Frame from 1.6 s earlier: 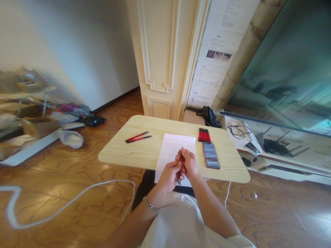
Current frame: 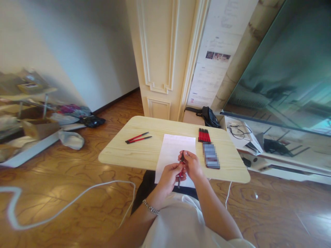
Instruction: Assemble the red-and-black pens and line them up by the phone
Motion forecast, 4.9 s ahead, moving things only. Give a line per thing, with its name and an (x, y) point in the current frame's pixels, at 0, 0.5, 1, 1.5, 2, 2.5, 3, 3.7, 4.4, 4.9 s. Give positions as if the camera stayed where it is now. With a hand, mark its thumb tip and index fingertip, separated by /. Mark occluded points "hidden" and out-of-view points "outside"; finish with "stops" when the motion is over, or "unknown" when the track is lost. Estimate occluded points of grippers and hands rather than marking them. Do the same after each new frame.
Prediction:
red pen barrel: (180, 175) (180, 175) (180, 176) (179, 176) (179, 175) (178, 176) (178, 176) (177, 179) (173, 176) (173, 175)
black pen grip tip: (183, 156) (181, 157) (182, 156) (182, 157) (182, 158) (183, 156) (183, 157) (184, 149) (175, 150) (175, 150)
thin ink refill: hidden hidden hidden hidden hidden hidden hidden (181, 159) (174, 157) (174, 157)
left hand: (183, 165)/(185, 170) (185, 166)/(183, 167) (184, 166)/(184, 168) (183, 166)/(184, 168) (184, 167)/(182, 167) (183, 166)/(184, 167) (183, 166)/(185, 166) (182, 167)/(184, 166) (176, 164)/(178, 162) (177, 163)/(178, 162)
right hand: (185, 152)/(181, 154) (184, 152)/(181, 152) (186, 152)/(180, 153) (185, 152)/(181, 154) (182, 152)/(181, 154) (186, 152)/(180, 152) (184, 153)/(180, 154) (185, 143)/(183, 144) (174, 148)/(176, 149) (180, 148)/(177, 152)

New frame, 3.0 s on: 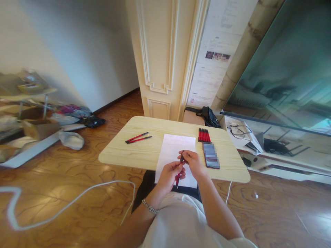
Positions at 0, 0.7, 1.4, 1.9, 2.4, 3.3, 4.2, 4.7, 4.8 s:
black pen grip tip: (183, 157) (184, 149) (175, 150) stops
thin ink refill: hidden (181, 159) (174, 157) (174, 157) (178, 158) (176, 157) (181, 154) (185, 151) (185, 151)
left hand: (183, 166)/(185, 166) (182, 167)/(185, 165) (176, 163)/(178, 162) (177, 163)/(178, 162) (178, 165)/(180, 164) (177, 164)/(179, 163) (181, 165)/(183, 165) stops
right hand: (184, 153)/(180, 154) (185, 143)/(183, 144) (174, 147)/(176, 149) (180, 148)/(177, 152) (181, 147)/(180, 151) (180, 150)/(182, 153) (180, 157)/(179, 158) (185, 151)/(186, 152) (185, 152)/(185, 154)

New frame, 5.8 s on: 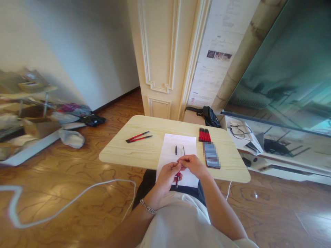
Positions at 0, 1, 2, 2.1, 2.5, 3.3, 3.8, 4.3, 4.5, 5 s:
red pen barrel: (177, 177) (179, 174) (180, 172) (180, 172) (180, 171) (184, 165) (188, 159) (192, 154) stops
left hand: (181, 165)/(183, 168) (182, 165)/(183, 169) (182, 167)/(182, 169) (182, 166)/(182, 168) (182, 166)/(183, 168) (186, 169)/(185, 168) (188, 171)/(187, 167) (179, 166)/(180, 163) stops
right hand: (180, 163)/(177, 163) (182, 161)/(179, 160) (187, 150)/(186, 153) (187, 151)/(186, 153) (189, 148)/(187, 148) (186, 158)/(184, 158) (189, 154)/(188, 152) (192, 150)/(193, 148) (191, 151)/(191, 149) (194, 149)/(194, 149)

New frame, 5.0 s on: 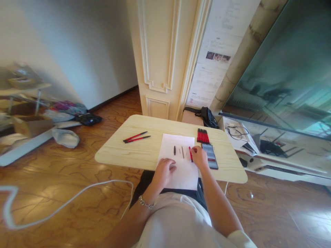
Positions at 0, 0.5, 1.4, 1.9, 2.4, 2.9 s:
red pen barrel: (191, 154) (191, 153) (191, 152) (191, 149) (178, 160) (175, 161)
left hand: (175, 167)/(176, 164) (177, 164)/(177, 162) (183, 174)/(184, 176) (181, 169)/(182, 169) (179, 164)/(182, 160) (177, 164)/(178, 163)
right hand: (192, 149)/(192, 149) (196, 155)/(194, 155) (188, 148)/(193, 149) (191, 145)/(191, 149) (179, 161)/(177, 162) (187, 151)/(185, 150)

